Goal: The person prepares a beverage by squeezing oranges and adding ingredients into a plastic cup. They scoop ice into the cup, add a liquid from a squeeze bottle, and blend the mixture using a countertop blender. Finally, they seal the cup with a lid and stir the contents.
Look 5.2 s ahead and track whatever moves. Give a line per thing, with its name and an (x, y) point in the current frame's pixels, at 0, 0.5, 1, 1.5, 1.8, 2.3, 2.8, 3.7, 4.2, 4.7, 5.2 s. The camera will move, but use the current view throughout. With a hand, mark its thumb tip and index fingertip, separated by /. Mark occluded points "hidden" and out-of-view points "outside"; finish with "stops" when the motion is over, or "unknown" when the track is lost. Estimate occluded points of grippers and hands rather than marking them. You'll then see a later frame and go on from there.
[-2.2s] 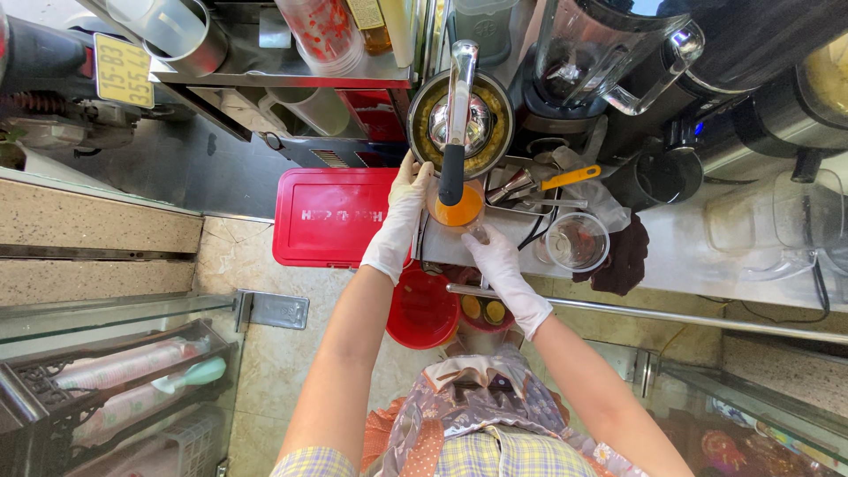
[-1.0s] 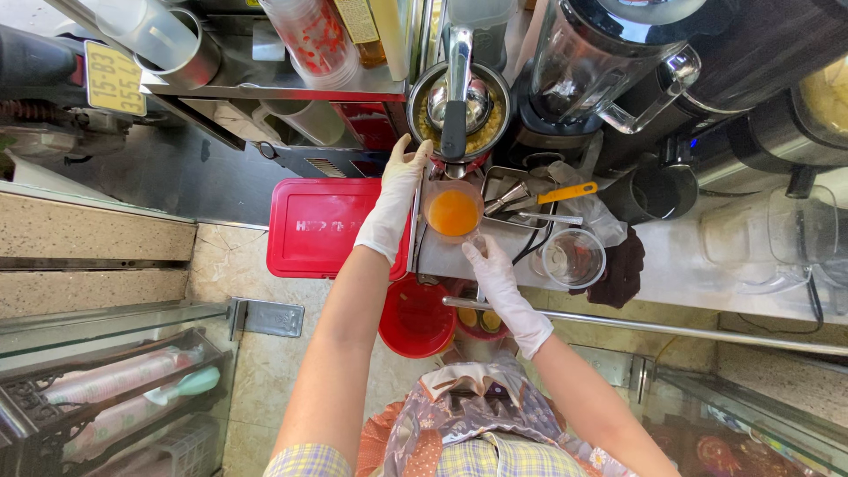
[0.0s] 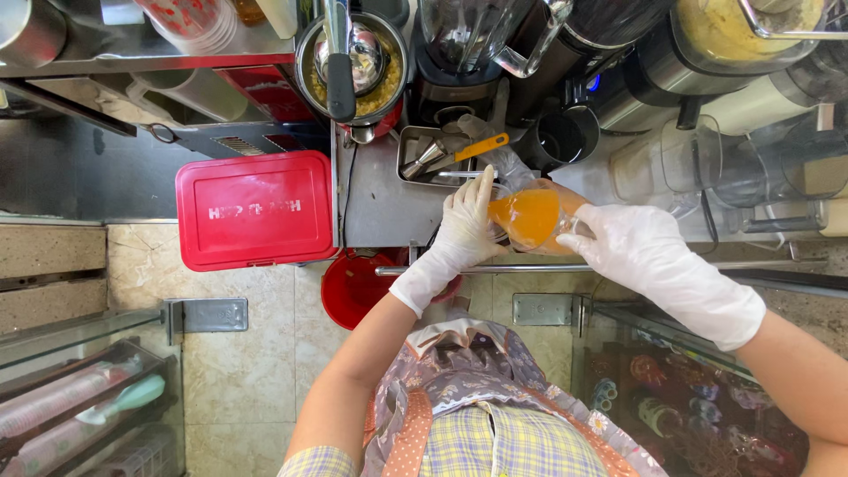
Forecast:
clear measuring jug: (541, 216) (518, 193) (474, 230) (331, 172) (297, 184) stops
clear plastic drink cup: (501, 219) (498, 212) (433, 246) (190, 310) (142, 311) (144, 305) (163, 283) (177, 300) (172, 298) (173, 285) (162, 267)
red cooler lid: (256, 209) (256, 209) (256, 209) (256, 209) (256, 209) (242, 179) (306, 129) stops
metal ice scoop: hidden hidden hidden hidden hidden hidden (256, 201) (328, 217) (280, 228) (271, 238) (290, 239)
left hand: (507, 254)/(487, 166) (510, 241)/(485, 166) (453, 260)/(392, 210) (229, 317)/(122, 308) (174, 309)/(83, 307) (176, 308)/(91, 299) (193, 289)/(116, 275) (204, 308)/(134, 296) (201, 304)/(131, 293) (201, 291)/(129, 279) (193, 271)/(112, 256)
right hand: (565, 240)/(585, 227) (514, 230)/(543, 214) (529, 226)/(535, 212) (371, 216)/(380, 213) (299, 277)/(298, 271) (245, 231)/(236, 219) (264, 183)/(254, 170) (326, 204)/(334, 203) (282, 215)/(285, 217) (276, 227)/(279, 228) (298, 220)/(303, 225)

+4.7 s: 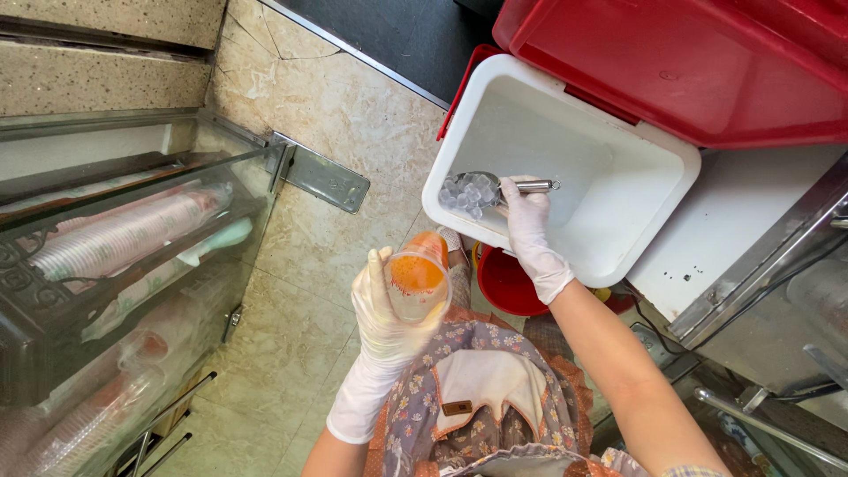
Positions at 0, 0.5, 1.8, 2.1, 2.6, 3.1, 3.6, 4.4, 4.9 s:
clear plastic drink cup: (417, 276) (450, 273) (500, 205) (402, 253) (364, 274) (388, 270) (409, 266) (518, 200) (507, 198)
metal ice scoop: (485, 189) (493, 191) (626, 199) (570, 194) (480, 165) (460, 193) (473, 196) (594, 207) (607, 209)
left hand: (442, 292)/(371, 253) (473, 284)/(402, 239) (514, 224)/(480, 169) (427, 268)/(357, 233) (389, 287)/(310, 255) (418, 281)/(338, 245) (438, 272)/(360, 235) (523, 219)/(519, 154) (514, 214)/(493, 152)
right hand: (505, 182)/(508, 184) (527, 179)/(520, 182) (650, 219)/(659, 215) (577, 182)/(590, 179) (500, 155)/(500, 157) (479, 187)/(487, 184) (506, 182)/(501, 184) (644, 201)/(639, 198) (659, 211)/(645, 204)

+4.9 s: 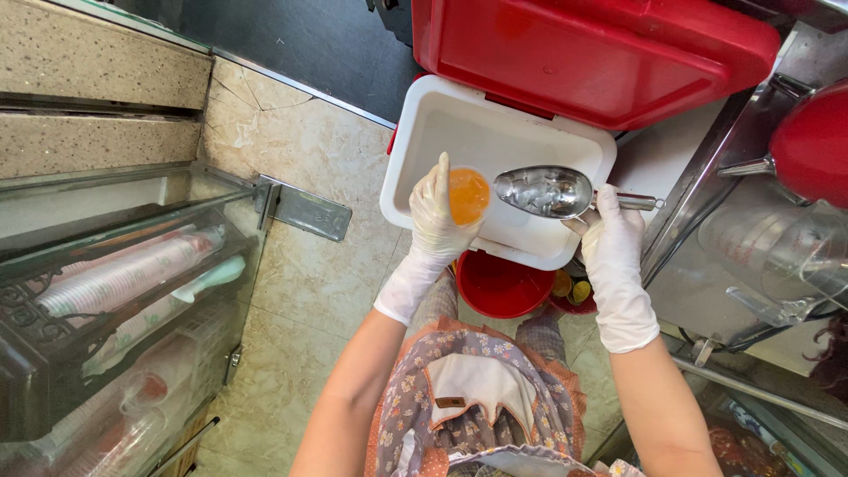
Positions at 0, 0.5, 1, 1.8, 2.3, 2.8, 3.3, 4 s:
clear plastic drink cup: (466, 196) (425, 259) (481, 367) outside hidden outside outside hidden
red cooler lid: (590, 56) (571, 43) (548, 139) (548, 139) hidden hidden hidden hidden
metal ice scoop: (554, 192) (517, 161) hidden hidden hidden hidden hidden hidden
left hand: (479, 210)/(442, 157) (439, 262)/(408, 225) (492, 374)/(468, 335) outside unknown
right hand: (608, 188)/(597, 184) (638, 79)/(718, 8) (622, 318)/(648, 275) outside outside outside outside outside

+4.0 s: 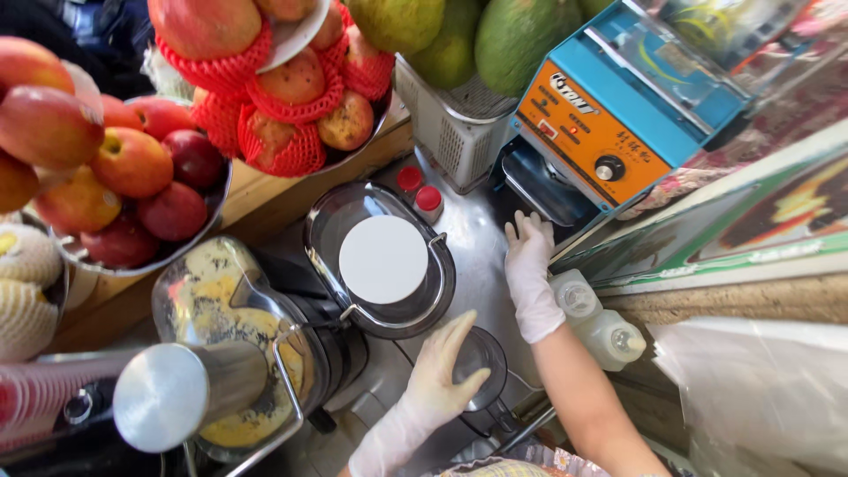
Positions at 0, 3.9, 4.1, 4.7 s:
left hand: (482, 376)/(469, 315) (444, 435)/(444, 377) (457, 404)/(458, 346) (540, 263)/(515, 202)
right hand: (527, 219)/(539, 208) (609, 69)/(675, 36) (492, 205)/(511, 190) (491, 266)/(500, 251)

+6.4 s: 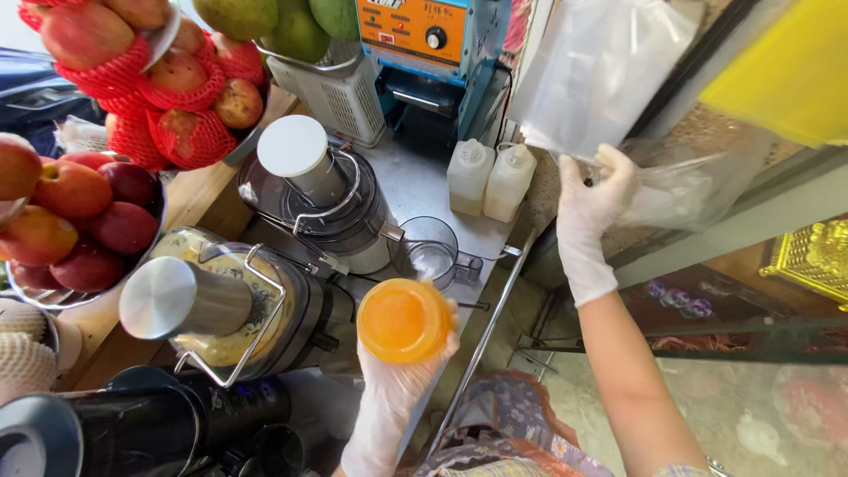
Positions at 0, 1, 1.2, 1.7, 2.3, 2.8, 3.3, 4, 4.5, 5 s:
clear plastic drink cup: (404, 322) outside outside outside (329, 472) (329, 472) (329, 472) (329, 472) (329, 472) (335, 475)
clear plastic carry bag: (583, 113) (392, 470) outside outside outside outside outside outside outside outside
left hand: (370, 300)/(421, 280) outside outside outside outside outside outside outside outside outside
right hand: (567, 163)/(601, 158) (429, 459)/(431, 450) outside outside outside outside (359, 447)/(357, 449) outside/(335, 475) outside (339, 472)/(348, 463)

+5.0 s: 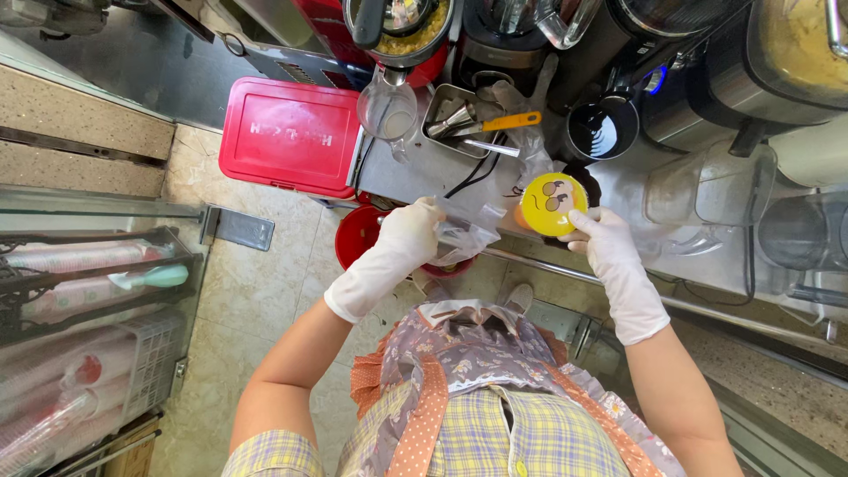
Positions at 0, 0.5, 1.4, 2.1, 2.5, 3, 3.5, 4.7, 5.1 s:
clear plastic drink cup: (553, 205) (577, 229) (499, 198) (499, 197) (505, 197) (505, 192) (509, 201) stops
clear plastic carry bag: (464, 233) (491, 225) (497, 226) (499, 223) (505, 225) (533, 210) (522, 219) (506, 206) (514, 167)
left hand: (430, 231)/(439, 222) (493, 226)/(506, 197) (484, 225)/(478, 172) (477, 212)/(497, 173) (481, 210)/(500, 173) (468, 204)/(479, 163) (469, 179)/(479, 180) (494, 151)/(516, 173) (441, 85)/(434, 50)
right hand: (577, 213)/(576, 217) (630, 247)/(623, 245) (531, 195)/(526, 199) (526, 195)/(528, 198) (550, 214)/(545, 206) (561, 194)/(571, 185) (569, 187)/(565, 165) (618, 199)/(584, 167) (636, 154)/(649, 123)

